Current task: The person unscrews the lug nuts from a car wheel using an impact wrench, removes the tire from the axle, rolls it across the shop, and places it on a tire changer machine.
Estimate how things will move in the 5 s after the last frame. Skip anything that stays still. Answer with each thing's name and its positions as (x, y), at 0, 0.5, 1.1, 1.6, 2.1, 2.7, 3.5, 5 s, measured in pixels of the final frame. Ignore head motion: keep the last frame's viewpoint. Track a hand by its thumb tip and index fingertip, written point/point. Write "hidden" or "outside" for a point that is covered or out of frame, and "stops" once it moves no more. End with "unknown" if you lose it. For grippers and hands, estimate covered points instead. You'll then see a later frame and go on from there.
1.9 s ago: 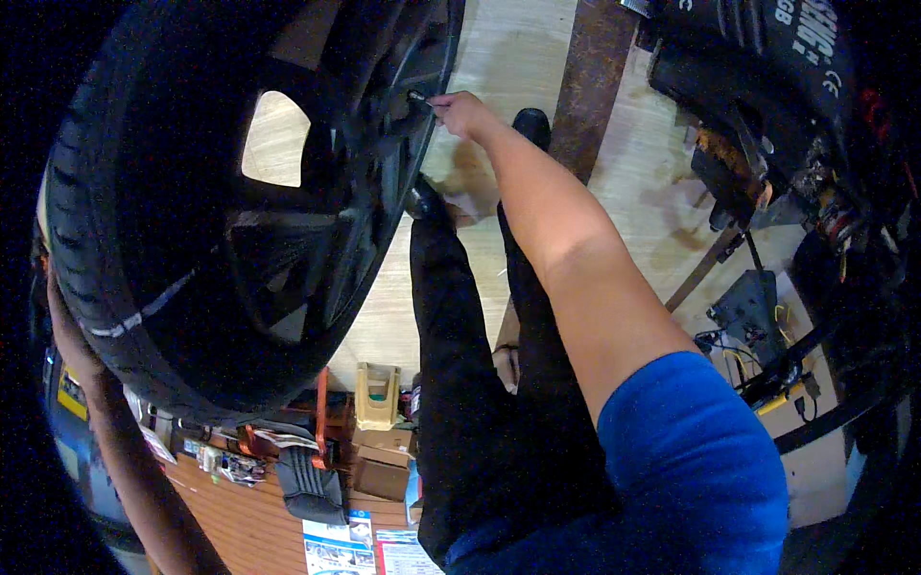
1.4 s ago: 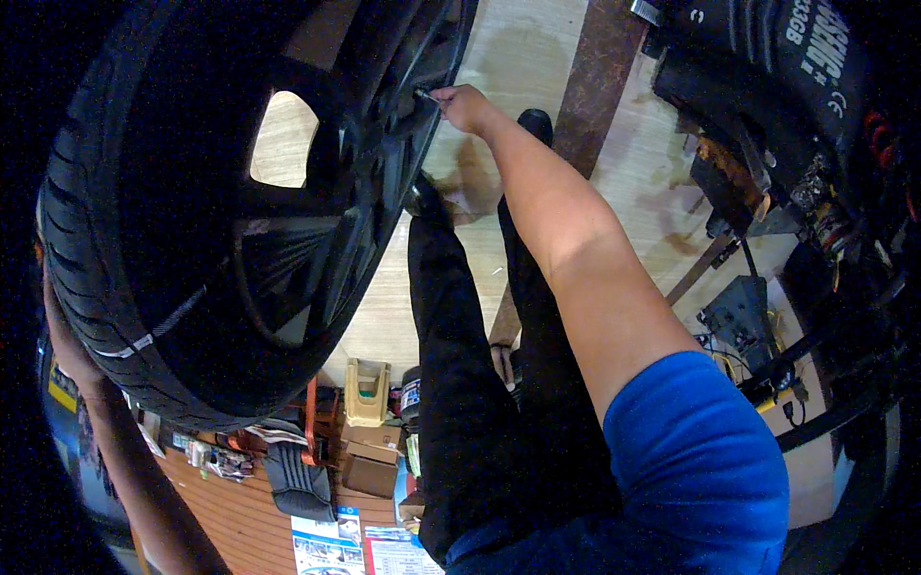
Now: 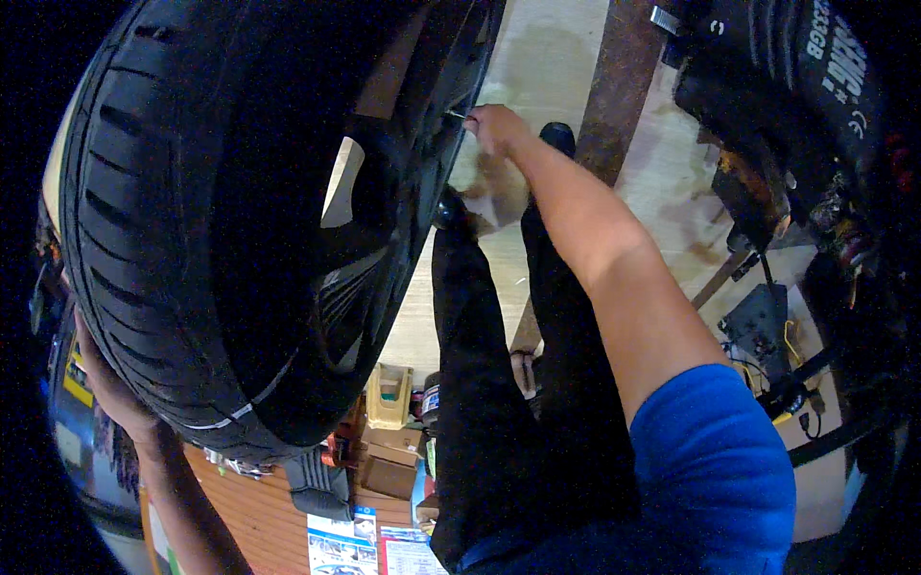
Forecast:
black car wheel with chalk-marked tire: (262, 204) (263, 208) (268, 211) (267, 207) (265, 211) (261, 218) (260, 227) (260, 219)

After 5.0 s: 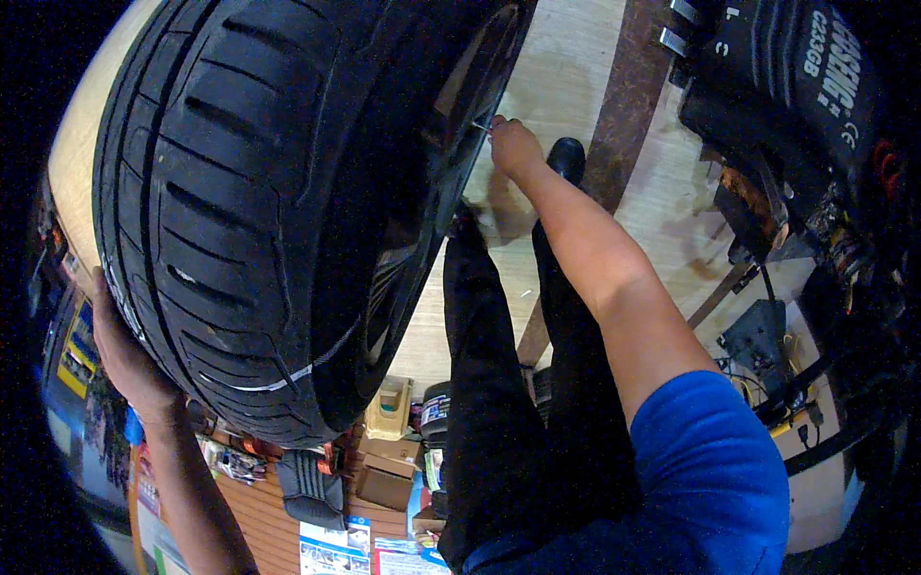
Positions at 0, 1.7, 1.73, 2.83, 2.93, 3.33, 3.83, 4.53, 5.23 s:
black car wheel with chalk-marked tire: (291, 206) (359, 124) (359, 122) (343, 215) (342, 252) (332, 303) (362, 310) (392, 247) (480, 134)
left hand: (123, 301)/(97, 266) (104, 214)/(132, 194) (103, 220)/(131, 198) (151, 258)/(160, 235) (175, 292)/(173, 264) (228, 350)/(204, 316) (255, 362)/(223, 331) (193, 291)/(190, 263) (156, 19)/(163, 82)
right hand: (500, 137)/(500, 129) (797, 225)/(797, 218) (796, 227)/(797, 220) (610, 273)/(588, 232) (610, 247)/(579, 215) (468, 313)/(563, 263) (488, 326)/(582, 280) (529, 147)/(604, 175) (805, 229)/(801, 229)

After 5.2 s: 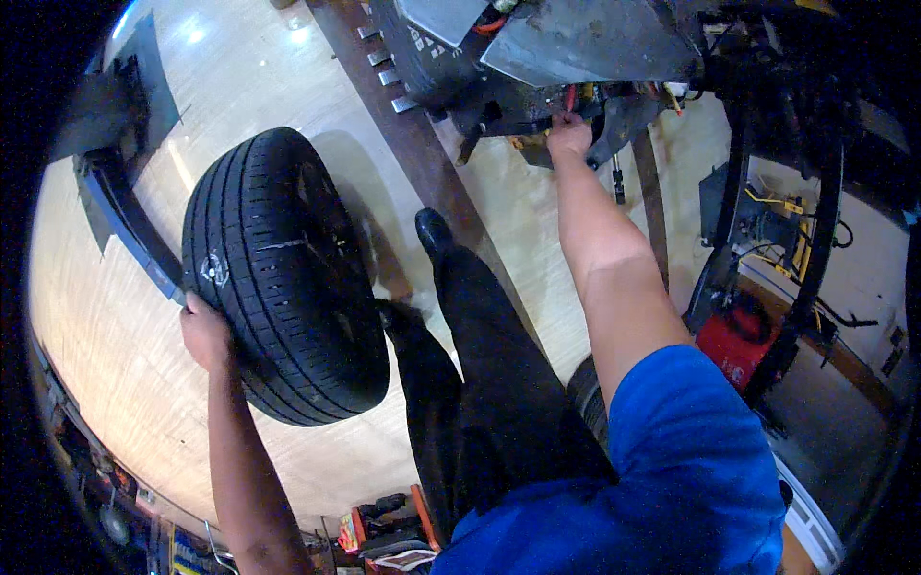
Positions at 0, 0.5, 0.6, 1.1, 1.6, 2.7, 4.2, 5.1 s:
right hand: (549, 114)/(551, 117) (531, 112)/(536, 112) (546, 109)/(543, 108) (546, 92)/(547, 84) (547, 91)/(545, 87) (541, 75)/(541, 78) (538, 96)/(548, 97) (547, 94)/(550, 93)

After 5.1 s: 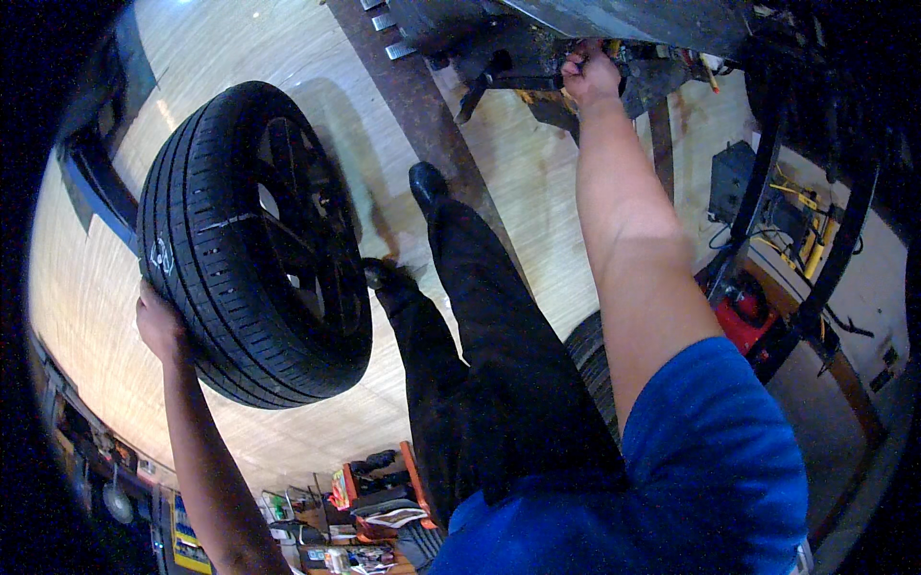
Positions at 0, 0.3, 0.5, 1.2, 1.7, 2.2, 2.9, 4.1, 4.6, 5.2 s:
handful of small metal scraps: hidden hidden hidden hidden hidden hidden (580, 42) (599, 57) hidden hidden
right hand: (584, 43)/(588, 42) (592, 43)/(588, 39) (600, 40)/(595, 41) (595, 43)/(594, 44) (597, 26)/(586, 23) (536, 25)/(547, 17) (594, 26)/(584, 21) (619, 45)/(612, 40) (554, 58)/(552, 58) (563, 53)/(569, 49)

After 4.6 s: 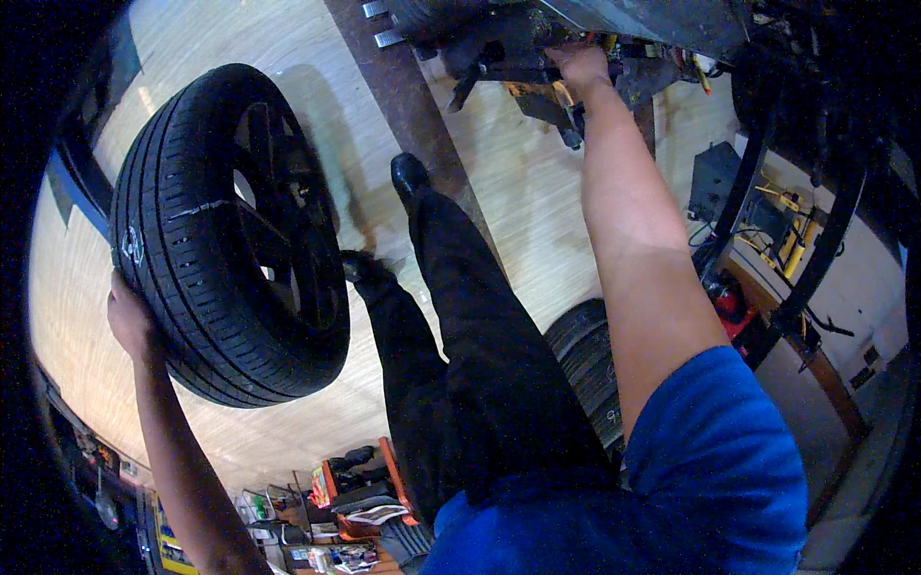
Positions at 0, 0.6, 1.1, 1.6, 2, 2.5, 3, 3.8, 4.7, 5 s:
right hand: (548, 50)/(545, 50) (557, 46)/(564, 42) (558, 36)/(552, 45) (552, 52)/(555, 52) (548, 58)/(559, 59) (550, 61)/(556, 62) (566, 49)/(564, 52) (574, 26)/(570, 23) (581, 33)/(572, 27) (591, 34)/(580, 26)

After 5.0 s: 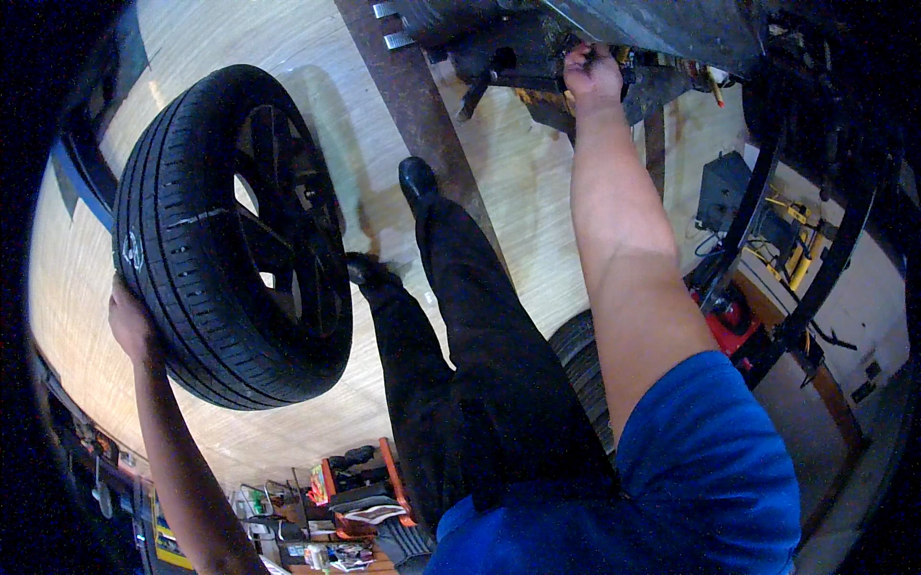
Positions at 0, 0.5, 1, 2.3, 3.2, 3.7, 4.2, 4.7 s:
black car wheel with chalk-marked tire: (232, 239) (232, 238) (234, 235) (223, 243) (184, 243) (185, 203) (178, 203) (185, 238)
handful of small metal scraps: (587, 57) hidden hidden (573, 65) outside hidden hidden hidden
left hand: (117, 272)/(129, 278) (117, 272)/(129, 276) (119, 268)/(126, 267) (127, 286)/(138, 293) (134, 276)/(139, 287) (134, 285)/(137, 288) (126, 281)/(130, 283) (100, 262)/(114, 271)
right hand: (605, 43)/(594, 35) (566, 38)/(578, 38) (585, 45)/(577, 44) (581, 44)/(578, 45) outside unknown

